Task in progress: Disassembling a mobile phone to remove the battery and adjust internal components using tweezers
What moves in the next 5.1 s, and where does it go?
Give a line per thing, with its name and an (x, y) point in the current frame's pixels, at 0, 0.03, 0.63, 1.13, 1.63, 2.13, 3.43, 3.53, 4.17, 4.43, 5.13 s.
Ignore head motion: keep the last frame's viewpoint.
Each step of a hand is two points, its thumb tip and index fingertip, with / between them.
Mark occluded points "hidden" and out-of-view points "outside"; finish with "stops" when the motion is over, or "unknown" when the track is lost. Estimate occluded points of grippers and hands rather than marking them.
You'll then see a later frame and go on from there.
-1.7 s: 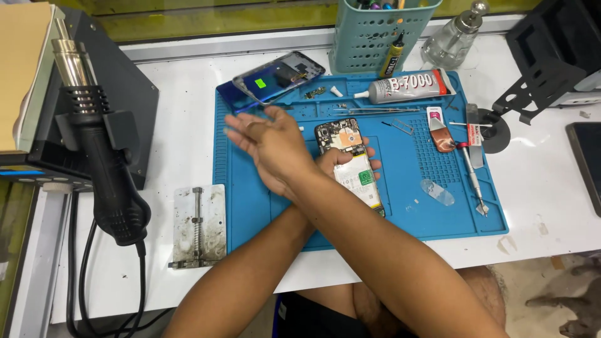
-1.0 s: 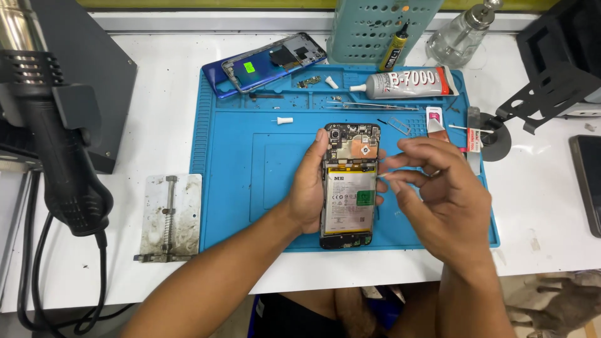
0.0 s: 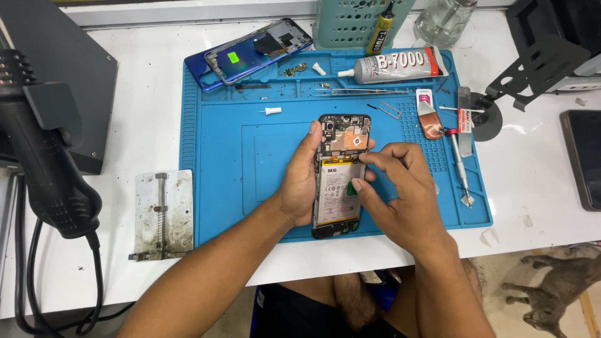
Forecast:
left hand: (315, 125)/(374, 145) (316, 125)/(374, 145) (315, 127)/(373, 151) (318, 128)/(373, 156) (314, 126)/(369, 145) (316, 127)/(372, 148) (319, 128)/(367, 156) (318, 127)/(366, 157) (318, 126)/(368, 160) stops
right hand: (359, 180)/(362, 156) (359, 180)/(362, 156) (338, 216)/(361, 165) (338, 216)/(363, 170) (340, 214)/(358, 158) (338, 223)/(361, 160) (331, 235)/(359, 167) stops

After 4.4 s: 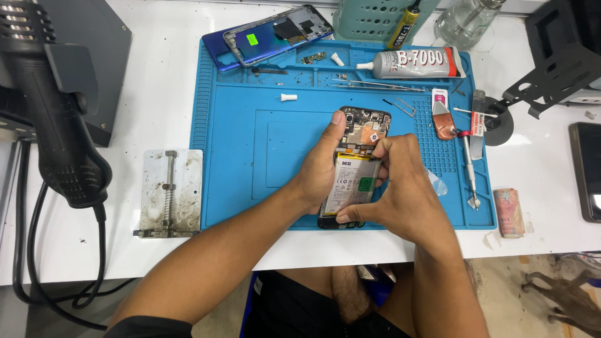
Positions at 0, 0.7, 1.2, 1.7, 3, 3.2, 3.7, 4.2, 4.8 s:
opened phone body: (355, 168) (356, 168) (355, 167) (353, 167) (345, 158) (346, 158) (351, 161) (353, 158) (345, 155)
phone battery: (351, 184) (352, 184) (351, 183) (350, 183) (343, 174) (344, 174) (349, 180) (353, 180) (360, 185)
left hand: (338, 113)/(386, 152) (336, 114)/(383, 155) (337, 112)/(382, 153) (337, 111)/(382, 152) (324, 101)/(377, 133) (325, 101)/(377, 132) (334, 106)/(383, 147) (333, 102)/(381, 133) (317, 100)/(374, 121)
right hand: (338, 222)/(376, 159) (338, 221)/(377, 159) (339, 220)/(376, 159) (337, 219)/(376, 159) (338, 212)/(366, 138) (338, 209)/(365, 140) (336, 212)/(371, 152) (336, 208)/(379, 157) (353, 185)/(387, 166)

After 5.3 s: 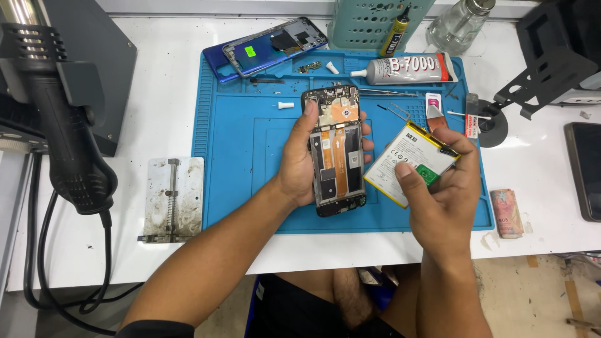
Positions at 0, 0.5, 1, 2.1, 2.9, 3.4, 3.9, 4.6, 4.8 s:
phone battery: (410, 165) (417, 166) (442, 183) (401, 176) (404, 166) (405, 172) (416, 188) (412, 193) (412, 192)
left hand: (309, 105)/(363, 117) (318, 111)/(374, 124) (306, 106)/(367, 117) (305, 104)/(364, 119) (308, 105)/(367, 120) (308, 105)/(367, 121) (308, 104)/(366, 120) (308, 103)/(371, 122) (308, 103)/(371, 122)
right hand: (402, 167)/(438, 138) (414, 167)/(432, 138) (443, 176)/(444, 158) (403, 176)/(418, 152) (406, 178)/(419, 137) (401, 182)/(422, 148) (391, 192)/(427, 168) (420, 184)/(424, 161) (419, 193)/(421, 159)

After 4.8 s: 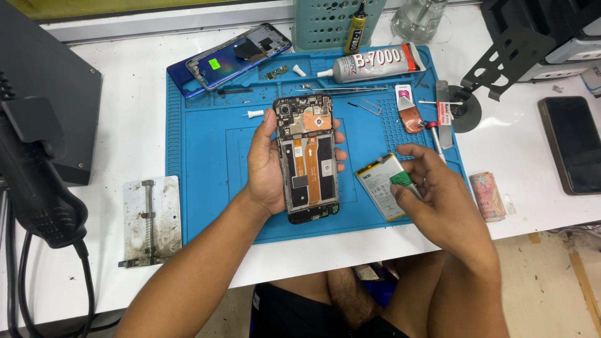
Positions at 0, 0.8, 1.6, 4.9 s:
phone battery: (389, 187) (392, 161) (490, 139) (476, 138)
left hand: (269, 112)/(337, 123) (275, 113)/(341, 126) (280, 112)/(343, 128) (300, 125)/(342, 126)
right hand: (396, 188)/(394, 153) (400, 175)/(405, 144) (509, 151)/(515, 134) (536, 127)/(522, 142)

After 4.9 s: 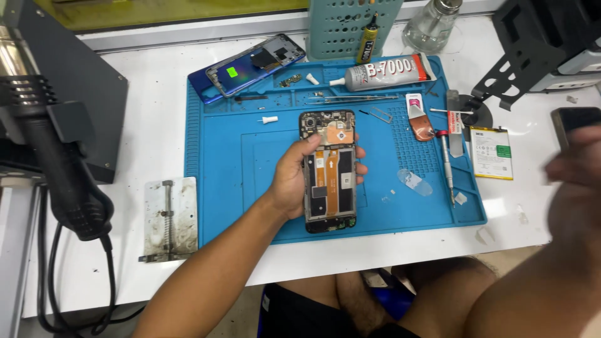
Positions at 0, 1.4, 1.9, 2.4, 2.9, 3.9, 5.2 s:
opened phone body: (329, 172) (330, 167) (336, 172) (344, 183) (348, 198) (349, 197) (345, 192)
left hand: (316, 136)/(357, 138) (310, 135)/(358, 131) (315, 150)/(365, 139) (328, 155)/(376, 150) (341, 167)/(374, 186) (346, 168)/(377, 190) (336, 150)/(375, 171)
right hand: (555, 149)/(540, 162) (363, 203)/(366, 187) (358, 207)/(365, 183) (393, 191)/(406, 177) (384, 183)/(390, 170) (379, 182)/(408, 176) (374, 174)/(404, 158)

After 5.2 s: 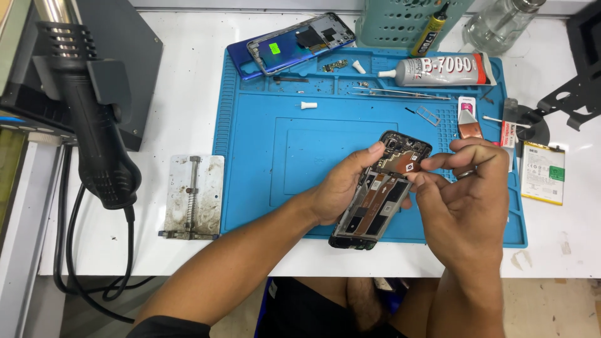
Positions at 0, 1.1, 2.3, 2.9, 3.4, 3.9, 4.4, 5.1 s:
opened phone body: (379, 192) (381, 195) (380, 193) (378, 195) (382, 178) (375, 163) stops
left hand: (377, 146)/(415, 173) (381, 145)/(420, 176) (376, 140)/(412, 180) (379, 144)/(419, 174) (355, 122)/(420, 156) (349, 114)/(398, 127) (374, 136)/(390, 139) (381, 138)/(392, 134)
right hand: (416, 177)/(456, 164) (413, 180)/(442, 169) (413, 185)/(436, 183) (400, 188)/(432, 184) (414, 189)/(439, 160) (391, 198)/(404, 161) (391, 198)/(400, 169) (392, 197)/(400, 168)

